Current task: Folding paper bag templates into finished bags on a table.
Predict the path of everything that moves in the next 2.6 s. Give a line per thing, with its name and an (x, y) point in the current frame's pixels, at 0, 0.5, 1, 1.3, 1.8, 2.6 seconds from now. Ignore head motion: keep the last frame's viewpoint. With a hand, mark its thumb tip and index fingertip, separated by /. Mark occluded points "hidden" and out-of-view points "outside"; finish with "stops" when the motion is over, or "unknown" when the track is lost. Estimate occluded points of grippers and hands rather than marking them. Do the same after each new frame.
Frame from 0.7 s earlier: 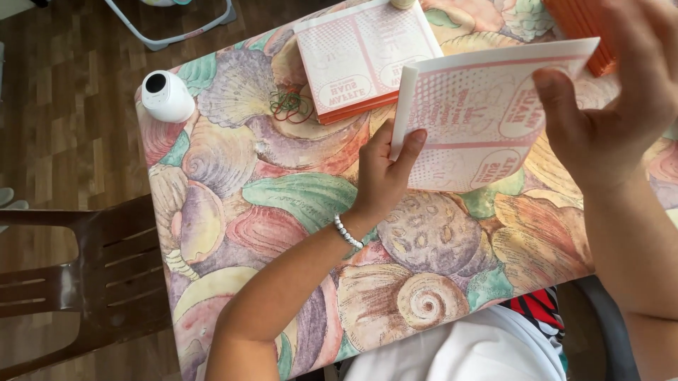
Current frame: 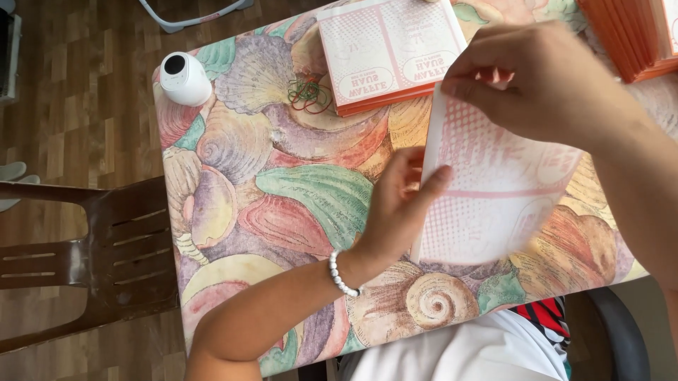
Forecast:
white and pink printed paper bag template: (493, 180) (464, 202) stops
left hand: (445, 176)/(441, 160) (410, 177)/(400, 150) (410, 176)/(398, 145) (410, 174)/(402, 129) (411, 176)/(397, 147) (408, 172)/(403, 125)
right hand: (450, 86)/(447, 89) (407, 138)/(402, 132) (408, 139)/(403, 134) (414, 146)/(411, 146) (427, 153)/(436, 160) (428, 148)/(424, 153)

